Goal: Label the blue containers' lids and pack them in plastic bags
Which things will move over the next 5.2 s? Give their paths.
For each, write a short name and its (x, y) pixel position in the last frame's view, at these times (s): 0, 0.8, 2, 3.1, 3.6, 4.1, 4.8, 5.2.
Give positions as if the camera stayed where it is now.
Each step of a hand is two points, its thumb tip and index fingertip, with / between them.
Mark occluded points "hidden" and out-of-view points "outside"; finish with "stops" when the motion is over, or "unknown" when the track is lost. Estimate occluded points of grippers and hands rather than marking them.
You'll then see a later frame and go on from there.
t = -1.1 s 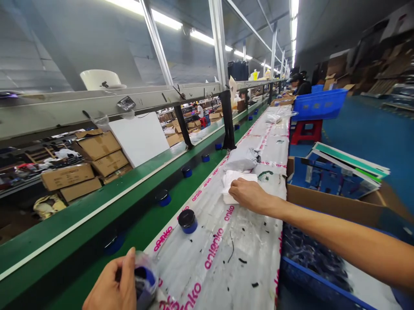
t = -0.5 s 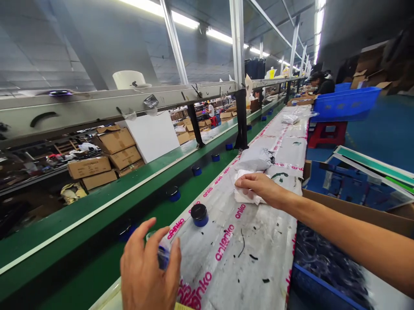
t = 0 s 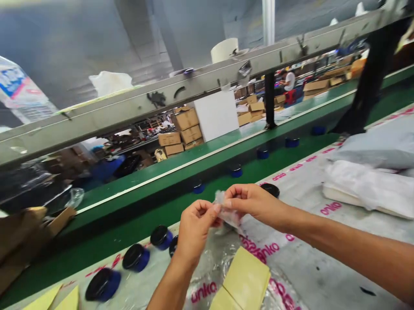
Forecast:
blue container with black lid: (174, 247) (174, 247) (174, 247) hidden hidden hidden hidden (198, 234)
clear plastic bag: (226, 212) (177, 223) (186, 237) hidden hidden hidden hidden (196, 233)
clear plastic bag: hidden hidden hidden hidden hidden (365, 170) outside (267, 163)
left hand: (219, 205)/(215, 213) (160, 249)/(163, 252) (168, 267)/(172, 272) unknown
right hand: (223, 202)/(226, 203) (184, 228)/(184, 230) (197, 251)/(196, 254) (231, 196)/(223, 192) (346, 178)/(341, 184) (341, 170)/(351, 176) outside (267, 174)/(269, 171)

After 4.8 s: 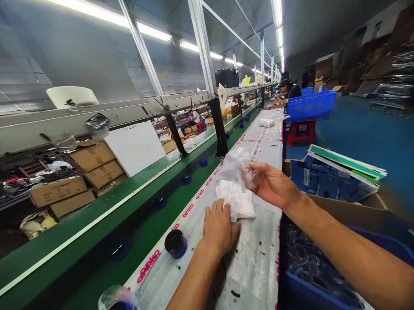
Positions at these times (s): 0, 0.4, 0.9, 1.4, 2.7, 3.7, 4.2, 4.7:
clear plastic bag: (243, 171) (145, 240) hidden outside outside hidden hidden hidden
clear plastic bag: hidden hidden hidden hidden hidden hidden (219, 209) (227, 209)
left hand: (237, 225)/(230, 206) (119, 273)/(123, 268) unknown
right hand: (244, 167)/(241, 169) (113, 292)/(137, 261) unknown

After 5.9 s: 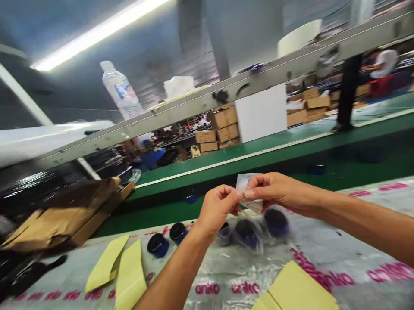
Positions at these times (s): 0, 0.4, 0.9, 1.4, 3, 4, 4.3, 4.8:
clear plastic bag: (249, 191) (175, 205) (184, 220) (185, 235) (187, 233) hidden hidden hidden
left hand: (243, 190)/(238, 200) (162, 216)/(162, 220) (164, 239)/(167, 240) (161, 250)/(169, 250) (168, 236)/(168, 243) unknown
right hand: (244, 195)/(251, 195) (180, 207)/(178, 207) (185, 229)/(185, 228) (190, 237)/(192, 237) (188, 224)/(190, 226) outside outside outside

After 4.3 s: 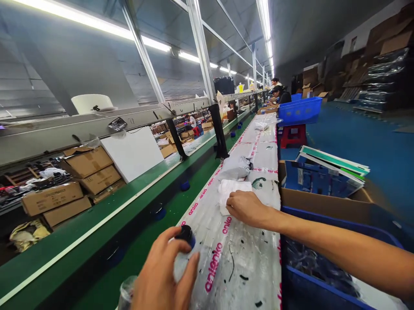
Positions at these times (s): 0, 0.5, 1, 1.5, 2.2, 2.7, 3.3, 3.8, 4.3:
clear plastic bag: hidden (226, 217) (208, 211) outside hidden hidden hidden hidden hidden
right hand: (231, 205)/(233, 210) (229, 213)/(231, 210) (221, 206)/(224, 207) (122, 298)/(138, 289) unknown

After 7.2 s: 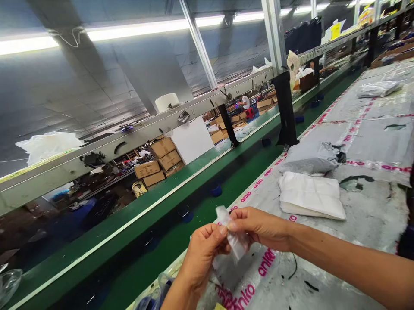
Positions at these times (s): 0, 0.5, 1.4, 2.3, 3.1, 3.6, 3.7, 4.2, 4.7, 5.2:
blue container with black lid: (239, 222) (239, 222) (239, 222) (239, 222) (239, 222) (239, 222) (239, 222) (239, 222) (232, 206) (248, 218)
clear plastic bag: (232, 232) (232, 226) (233, 241) (232, 228) (220, 190) (233, 209) (235, 210) (235, 216) (231, 203) (246, 216)
left hand: (227, 226)/(226, 240) (231, 222)/(225, 227) (224, 217)/(222, 229) (220, 215)/(207, 208) (215, 209)/(217, 206) (221, 230)/(228, 229) (222, 231)/(229, 229) (227, 231)/(233, 236) (227, 217)/(228, 218) (228, 205)/(228, 203)
right hand: (228, 227)/(233, 229) (229, 220)/(233, 224) (224, 222)/(229, 232) (229, 208)/(238, 211) (229, 191)/(232, 192) (243, 209)/(244, 210) (247, 213)/(245, 214) (254, 223)/(255, 225) (245, 214)/(246, 216) (239, 202)/(236, 187)

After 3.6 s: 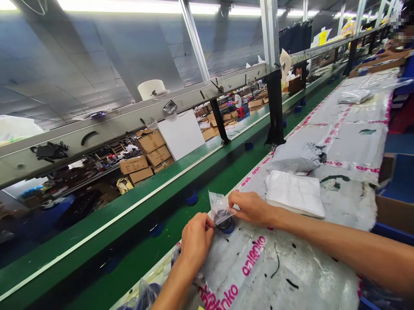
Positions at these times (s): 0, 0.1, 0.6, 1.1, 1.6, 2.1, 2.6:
blue container with black lid: (225, 222) (225, 222) (225, 222) (220, 205) (235, 218) (229, 213) (240, 186)
clear plastic bag: (220, 208) (221, 209) (222, 215) (218, 202) (232, 215) (224, 211) (239, 183)
left hand: (206, 230)/(213, 229) (208, 231)/(215, 229) (213, 231)/(219, 236) (214, 216)/(214, 217) (215, 204)/(215, 202) (215, 203)/(212, 203) (171, 232)/(173, 231)
right hand: (230, 208)/(230, 209) (233, 212)/(232, 213) (239, 222)/(241, 224) (232, 213)/(232, 215) (226, 201)/(224, 186) (225, 202)/(224, 202) (247, 179)/(245, 183)

